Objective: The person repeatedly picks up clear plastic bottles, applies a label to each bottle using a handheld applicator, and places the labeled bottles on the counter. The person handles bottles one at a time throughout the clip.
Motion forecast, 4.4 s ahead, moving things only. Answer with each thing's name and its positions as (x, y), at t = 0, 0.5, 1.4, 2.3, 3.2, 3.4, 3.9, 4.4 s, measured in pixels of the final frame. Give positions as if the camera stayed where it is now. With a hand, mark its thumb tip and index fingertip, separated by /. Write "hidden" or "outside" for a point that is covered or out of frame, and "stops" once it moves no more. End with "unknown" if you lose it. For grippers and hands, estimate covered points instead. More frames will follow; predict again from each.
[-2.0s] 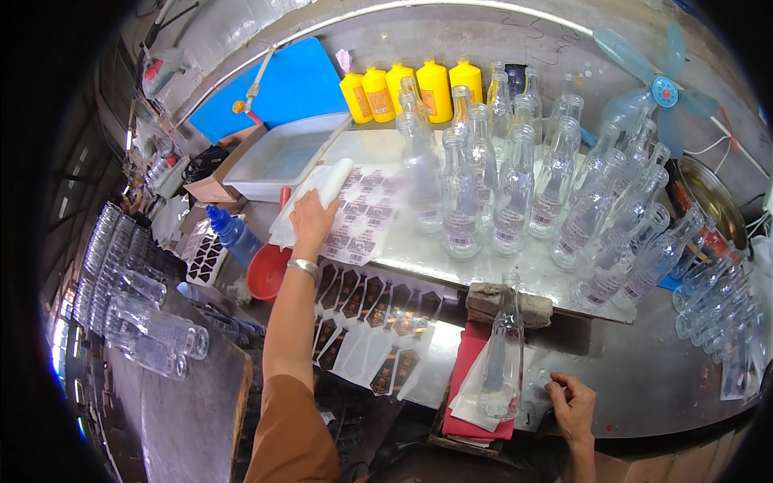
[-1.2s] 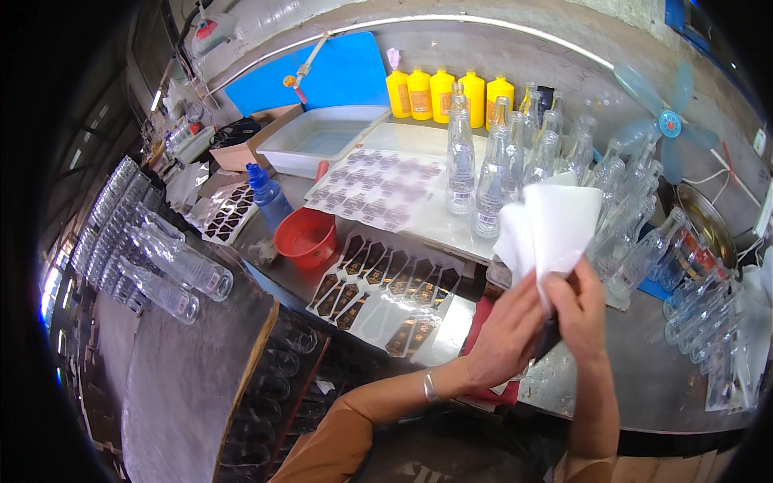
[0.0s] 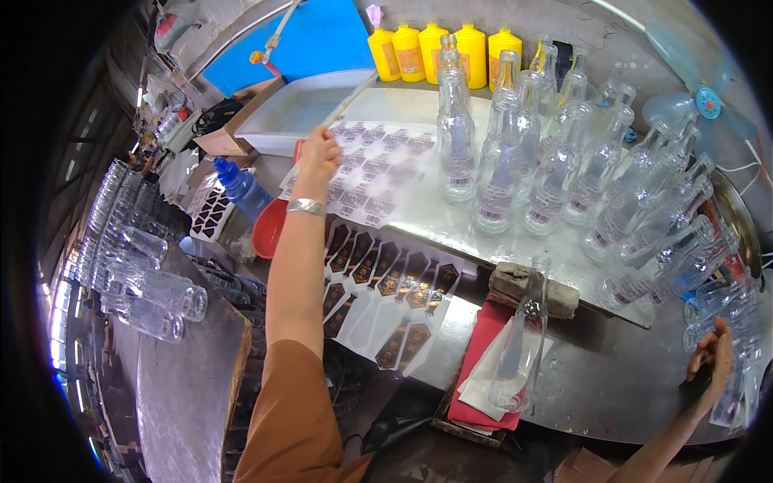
black squeegee card: (694, 389) (667, 411) hidden hidden (529, 407) (529, 407) (531, 404) (550, 355)
clear barcode label: hidden hidden (367, 233) (513, 358) stops
left hand: (327, 125)/(323, 135) (388, 158)/(368, 139) (365, 237)/(366, 239) (502, 380)/(512, 353) (499, 359)/(514, 324) (499, 359)/(514, 324) (500, 362)/(518, 330) (502, 364)/(519, 331)
right hand: (726, 337)/(718, 318) (701, 360)/(692, 343) (509, 411)/(537, 375) (499, 400)/(528, 372) (520, 360)/(530, 333) (520, 361)/(530, 333) (528, 353)/(530, 332) (556, 353)/(563, 332)

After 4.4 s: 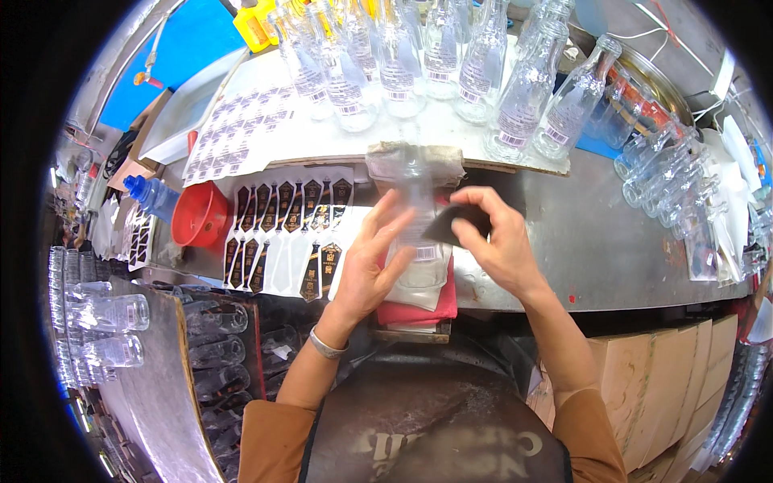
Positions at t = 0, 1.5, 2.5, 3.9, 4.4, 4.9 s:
clear bottle: (418, 221) (414, 224) (416, 202) (590, 158) (581, 159) (581, 159)
clear bottle: (601, 109) (601, 109) (601, 109) (601, 109) (601, 109) (601, 124)
black squeegee card: (455, 225) (426, 191) hidden (603, 203) (628, 151) (608, 155)
clear barcode label: (420, 239) (412, 240) hidden hidden (568, 180) (568, 180)
left hand: (411, 251)/(412, 210) (406, 295)/(368, 225) (424, 293)/(361, 230) (462, 279)/(456, 215) (448, 260)/(447, 207) (447, 264)/(451, 216)
right hand: (461, 220)/(460, 197) (431, 234)/(433, 221) (404, 244)/(407, 235) (606, 160)/(613, 150) (629, 97)/(623, 89) (613, 118)/(620, 114)

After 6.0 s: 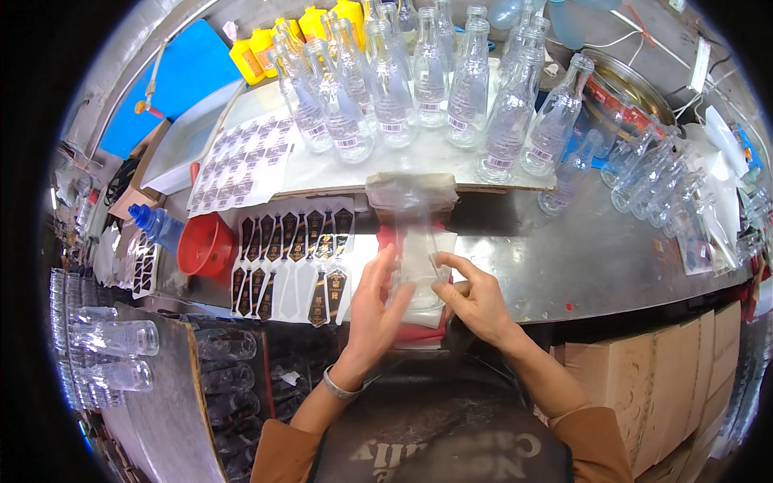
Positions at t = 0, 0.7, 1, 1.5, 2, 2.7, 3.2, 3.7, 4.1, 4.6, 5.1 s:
black squeegee card: (459, 334) (484, 336) (498, 333) (492, 327) (457, 322) (465, 326) (462, 326) (462, 326) (486, 277) (422, 206) (426, 206)
black and gold tie-shaped label: (319, 302) (319, 302) (307, 304) (420, 263) (418, 266) stops
left hand: (408, 286)/(395, 246) (323, 329)/(315, 308) (300, 305)/(309, 306) (419, 287)/(417, 276) (417, 266)/(420, 220) (414, 283)/(390, 230) (416, 289)/(395, 233) (410, 281)/(394, 235) (411, 283)/(392, 235) (413, 286)/(394, 237) (390, 215)/(394, 218)
right hand: (436, 287)/(439, 257) (472, 284)/(469, 259) (486, 280)/(478, 266) (474, 273)/(467, 262) (429, 280)/(436, 245) (436, 278)/(436, 257) (434, 281)/(435, 256) (433, 279)/(434, 256) (480, 234)/(469, 239) (429, 192)/(419, 172) (448, 217)/(438, 198)

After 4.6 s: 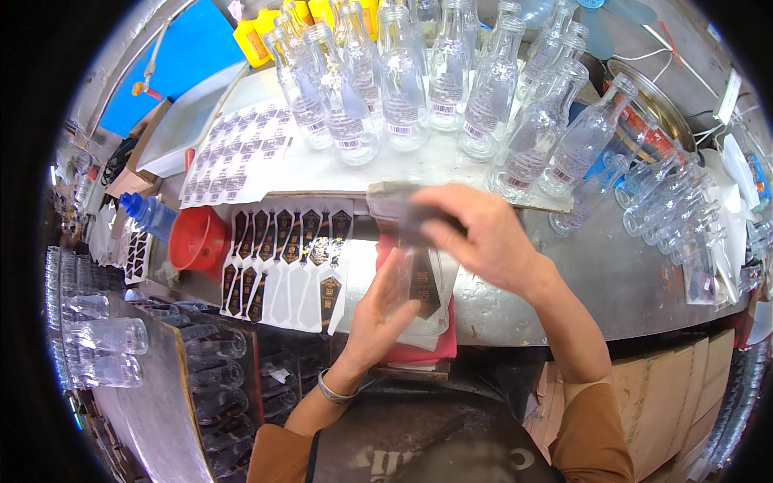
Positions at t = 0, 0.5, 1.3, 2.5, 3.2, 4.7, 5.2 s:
black squeegee card: (429, 225) (434, 224) (461, 282) (401, 295) (431, 325) (467, 333) hidden
left hand: (412, 304)/(395, 248) (392, 228)/(396, 227) (399, 217)/(421, 227) (372, 274)/(362, 241) (419, 330)/(382, 264) (432, 327)/(391, 260) (268, 200)/(230, 182)
right hand: (438, 209)/(428, 186) (456, 237)/(448, 216) (423, 220)/(427, 242) (414, 282)/(402, 267) (452, 337)/(444, 327) (459, 292)/(440, 295) (450, 332)/(463, 292)

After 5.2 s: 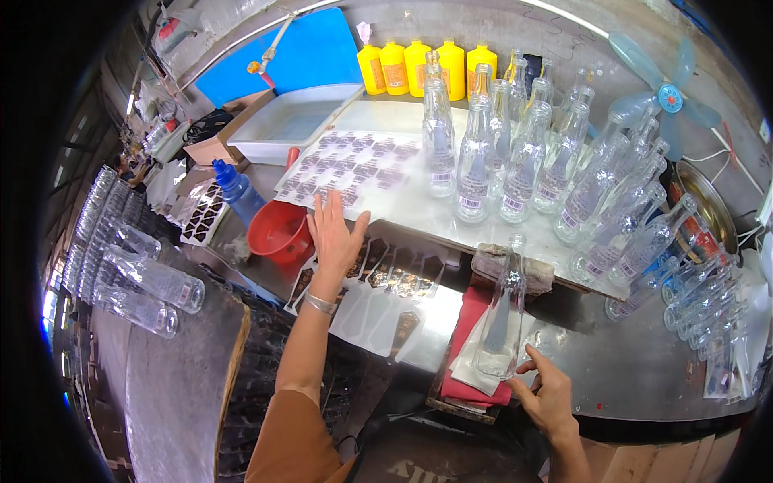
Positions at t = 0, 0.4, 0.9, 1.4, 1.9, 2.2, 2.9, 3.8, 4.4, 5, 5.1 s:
black squeegee card: hidden hidden hidden (520, 373) (520, 380) (520, 381) (529, 336) (490, 294) (489, 333) (545, 292) (513, 309)
clear barcode label: (348, 197) (363, 205) (512, 327) (501, 331) (501, 333) (501, 334) (501, 335) hidden hidden (495, 333) (500, 333)
left hand: (375, 223)/(342, 194) (357, 222)/(356, 206) (489, 371)/(508, 333) (490, 345)/(501, 303) (491, 341)/(500, 307) (492, 342)/(500, 308) (492, 342)/(499, 307) (490, 375)/(466, 311) (484, 380)/(459, 311) (472, 378)/(465, 316) (472, 372)/(461, 309)
right hand: (508, 383)/(527, 351) (494, 383)/(520, 340) (490, 379)/(518, 338) (505, 376)/(519, 339) (510, 334)/(515, 313) (511, 334)/(514, 313) (539, 330)/(538, 310) (499, 349)/(493, 329) (502, 357)/(500, 343) (541, 311)/(545, 289) (525, 310)/(525, 287)

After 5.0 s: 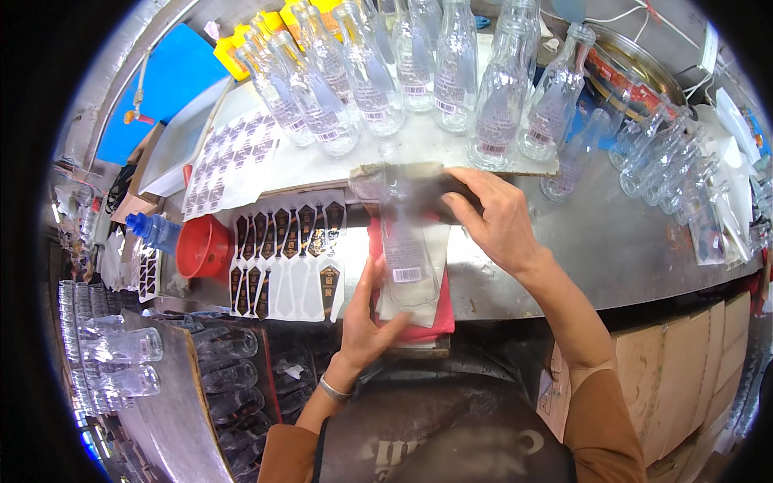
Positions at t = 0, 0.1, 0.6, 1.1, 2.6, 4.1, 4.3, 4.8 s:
clear bottle: (406, 242) (407, 240) (419, 245) (586, 218) (569, 206) stops
clear bottle: hidden hidden (621, 108) (621, 108) (410, 250) (417, 245) (418, 244) (426, 235)
black squeegee card: (437, 196) (405, 228) (467, 242) (585, 245) (453, 312) (456, 339) (458, 339) (466, 336)
clear barcode label: (406, 260) (409, 258) (421, 275) hidden (556, 220) stops
left hand: (409, 315)/(370, 253) (403, 309)/(362, 247) (406, 242)/(402, 208) (459, 291)/(445, 223) (404, 261)/(384, 223) (406, 294)/(387, 254) (411, 294)/(389, 251) (416, 293)/(389, 251)
right hand: (439, 218)/(437, 192) (421, 223)/(410, 198) (470, 229)/(462, 214) (577, 187)/(588, 176) (433, 255)/(437, 221) (435, 289)/(437, 259) (437, 284)/(437, 258) (443, 278)/(437, 254)

